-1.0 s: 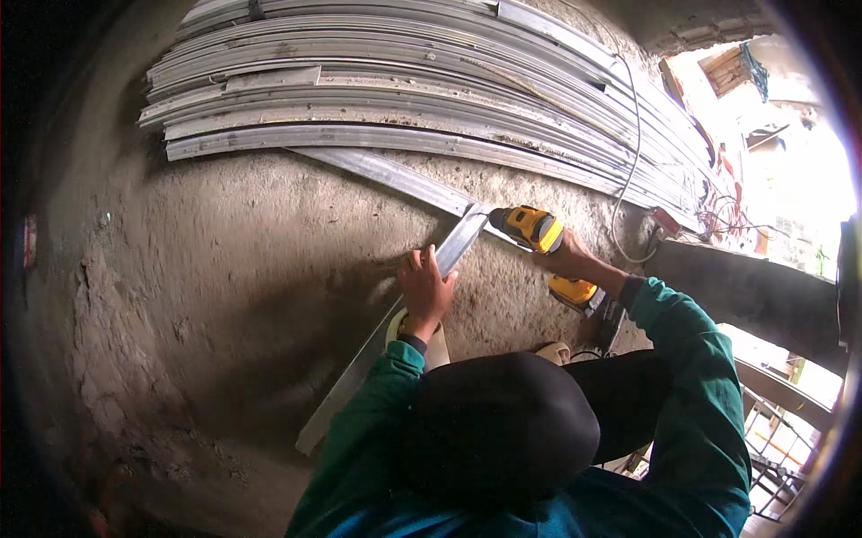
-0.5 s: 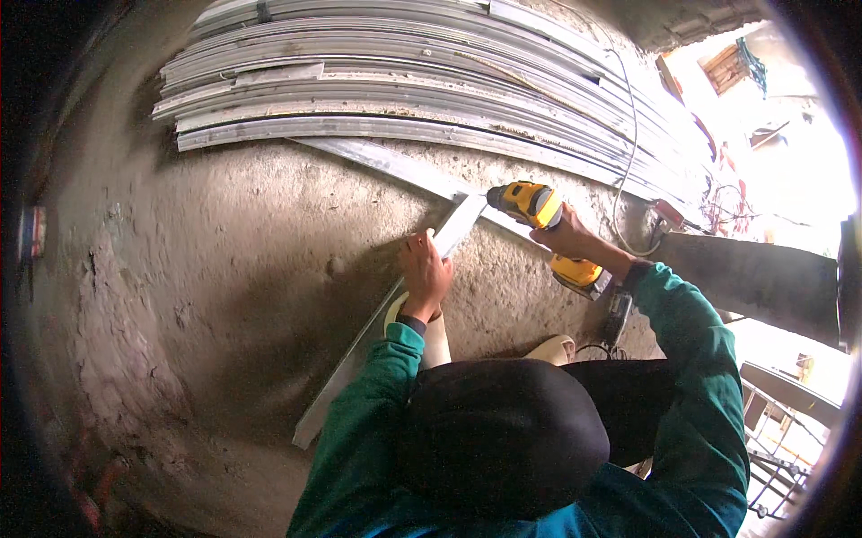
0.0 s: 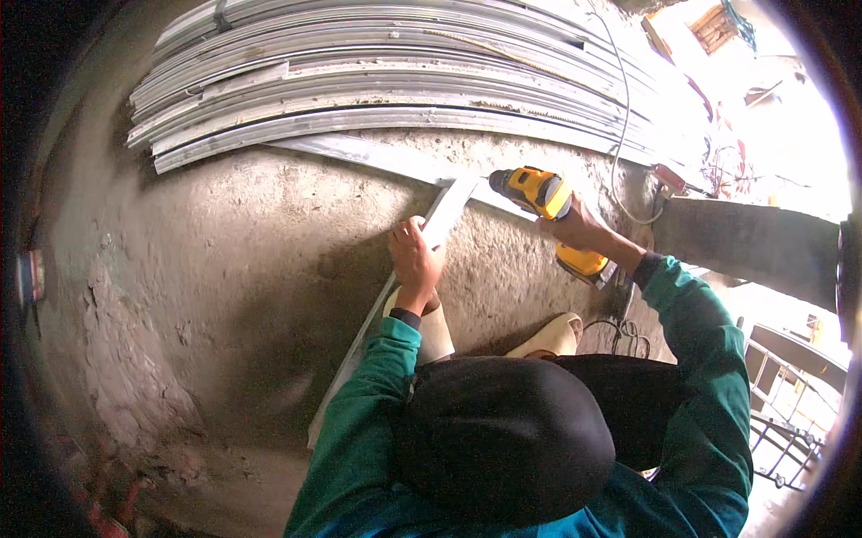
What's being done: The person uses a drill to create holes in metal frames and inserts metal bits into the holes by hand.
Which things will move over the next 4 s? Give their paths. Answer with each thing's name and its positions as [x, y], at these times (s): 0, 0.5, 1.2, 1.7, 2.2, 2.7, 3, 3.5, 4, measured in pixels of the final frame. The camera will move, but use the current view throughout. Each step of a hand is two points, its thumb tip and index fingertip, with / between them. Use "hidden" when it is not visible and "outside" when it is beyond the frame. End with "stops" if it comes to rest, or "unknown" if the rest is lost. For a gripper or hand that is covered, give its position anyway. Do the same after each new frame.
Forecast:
yellow and black cordless drill: [547, 202] [552, 234] [560, 245] [560, 243] [551, 251] [557, 242] [544, 200] [543, 191] [543, 184]
short silver metal channel: [391, 289] [392, 263] [390, 251] [399, 255] [388, 272] [390, 275] [389, 280] [392, 286] [390, 290]
left hand: [437, 237]/[420, 217] [440, 222]/[419, 201] [402, 193]/[416, 205] [437, 221]/[420, 191] [444, 220]/[424, 197] [445, 222]/[421, 205] stops
right hand: [540, 219]/[539, 198] [543, 251]/[546, 221] [553, 261]/[556, 237] [554, 259]/[556, 236] [545, 267]/[547, 245] [548, 255]/[550, 232] [533, 217]/[532, 192] [534, 210]/[537, 188] [537, 201]/[541, 178]

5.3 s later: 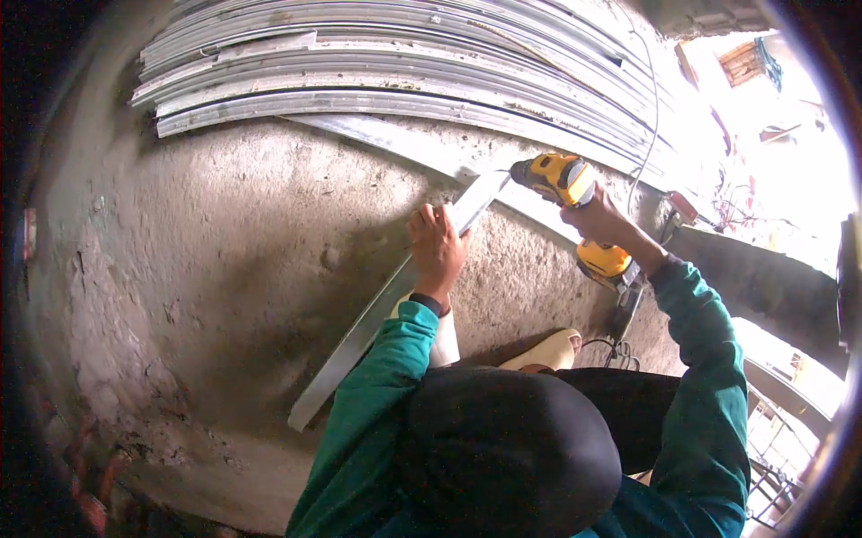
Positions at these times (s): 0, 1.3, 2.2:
yellow and black cordless drill: [570, 190] [577, 176] [550, 200]
short silver metal channel: [393, 289] [397, 290] [411, 263]
right hand: [567, 206]/[573, 193] [570, 196]/[574, 180] [552, 213]/[555, 209]

